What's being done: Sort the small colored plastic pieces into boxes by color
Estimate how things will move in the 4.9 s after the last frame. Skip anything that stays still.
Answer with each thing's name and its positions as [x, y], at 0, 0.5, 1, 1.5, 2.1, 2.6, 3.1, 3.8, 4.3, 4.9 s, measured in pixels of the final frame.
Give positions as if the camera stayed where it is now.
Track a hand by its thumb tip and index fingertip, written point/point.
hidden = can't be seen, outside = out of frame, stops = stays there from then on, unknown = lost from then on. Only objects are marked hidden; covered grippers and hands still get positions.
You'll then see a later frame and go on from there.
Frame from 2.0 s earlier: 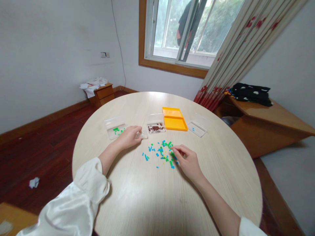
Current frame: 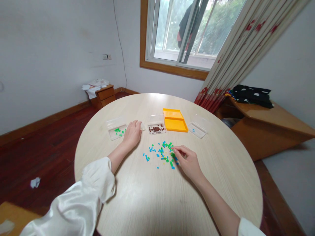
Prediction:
small clear box of white pieces: [142, 127] [134, 128] stops
left hand: [141, 130]/[142, 124] [154, 137]/[152, 116] [150, 134]/[155, 129] [151, 134]/[152, 130] [151, 134]/[152, 131] [151, 134]/[154, 130] [149, 134]/[154, 130] [147, 132]/[150, 131] [150, 145]/[155, 147] [150, 141]/[152, 142]
right hand: [174, 149]/[170, 151] [173, 149]/[170, 151] [173, 149]/[170, 151] [174, 149]/[171, 151] [174, 149]/[172, 151] [174, 149]/[171, 151] [182, 147]/[177, 147] [177, 151]/[170, 148] [177, 150]/[171, 149] [169, 152]/[162, 147]

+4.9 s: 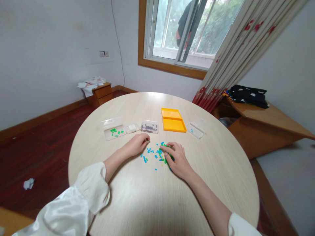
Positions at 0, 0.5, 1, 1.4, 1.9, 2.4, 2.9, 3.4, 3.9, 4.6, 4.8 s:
left hand: [147, 142]/[150, 143] [149, 141]/[150, 143] [152, 143]/[153, 144] [153, 143]/[156, 141] [156, 148]/[158, 149] [156, 146]/[157, 149] [148, 138]/[147, 136] [155, 148]/[157, 148] [153, 143]/[154, 145] [154, 145]/[155, 145] [154, 148]/[157, 148]

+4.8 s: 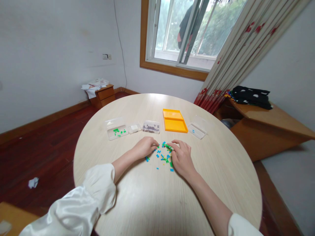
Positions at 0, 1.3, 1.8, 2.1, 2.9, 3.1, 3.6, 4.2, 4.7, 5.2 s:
small clear box of white pieces: [134, 128] [134, 128] [134, 128] [134, 128] [134, 128] [139, 127] [148, 128] stops
clear box of brown pieces: [151, 127] [151, 127] [151, 127] [151, 127] [151, 127] [153, 127] [162, 128] stops
clear box of green pieces: [116, 129] [116, 129] [116, 129] [116, 128] [116, 126] [118, 128] [128, 126] [131, 129] stops
left hand: [156, 148]/[159, 147] [149, 136]/[148, 135] [122, 123]/[123, 128] [121, 124]/[121, 129] [134, 134]/[131, 126] [136, 133]/[136, 127] [145, 133]/[145, 125] [161, 147]/[164, 146] [159, 149]/[160, 150] [158, 148]/[160, 150]

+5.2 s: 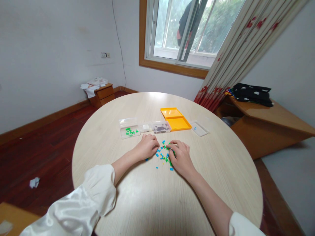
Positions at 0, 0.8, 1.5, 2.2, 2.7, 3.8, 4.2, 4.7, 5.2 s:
left hand: [158, 147]/[159, 149] [156, 143]/[158, 144] [157, 143]/[158, 145] [151, 137]/[153, 138] [129, 130]/[130, 131] [160, 146]/[162, 146] [155, 139]/[154, 140] stops
right hand: [171, 149]/[166, 147] [169, 152]/[162, 151] [171, 151]/[163, 149] [170, 149]/[163, 147] [168, 152]/[162, 150] [166, 150]/[160, 145] [178, 148]/[170, 142] [175, 149]/[166, 144] [175, 148]/[171, 147]

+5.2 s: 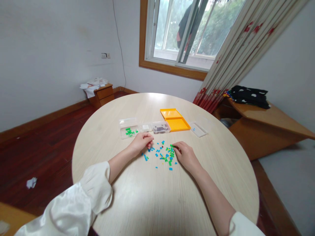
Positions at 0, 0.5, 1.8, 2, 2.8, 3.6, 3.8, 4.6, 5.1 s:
handful of green plastic pieces: hidden hidden [152, 146] [149, 144] [154, 147] [131, 126] hidden hidden hidden
left hand: [154, 138]/[153, 141] [154, 140]/[153, 140] [158, 145]/[158, 143] [155, 141]/[155, 141] [154, 142]/[160, 143] [134, 122]/[135, 122] [130, 124]/[134, 124] [134, 130]/[138, 131] [157, 144]/[160, 143]
right hand: [175, 148]/[171, 147] [175, 148]/[169, 146] [176, 146]/[171, 146] [173, 149]/[169, 149] [174, 148]/[173, 151] [169, 147]/[163, 143] [170, 147]/[164, 144] [173, 150]/[166, 149] [173, 151]/[165, 150]

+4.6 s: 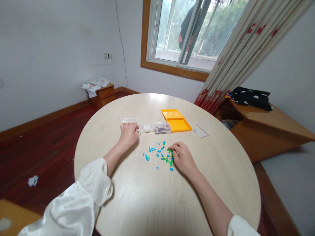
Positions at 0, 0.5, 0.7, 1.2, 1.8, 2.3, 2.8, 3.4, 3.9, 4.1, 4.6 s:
left hand: [135, 130]/[139, 131] [159, 144]/[162, 143] [163, 150]/[166, 149] [161, 151]/[164, 151] [162, 147]/[164, 147] [162, 148]/[165, 147] [162, 148]/[165, 148] [165, 150]/[165, 148] [166, 149]/[166, 151] [165, 148]/[166, 151] [154, 135]/[156, 136]

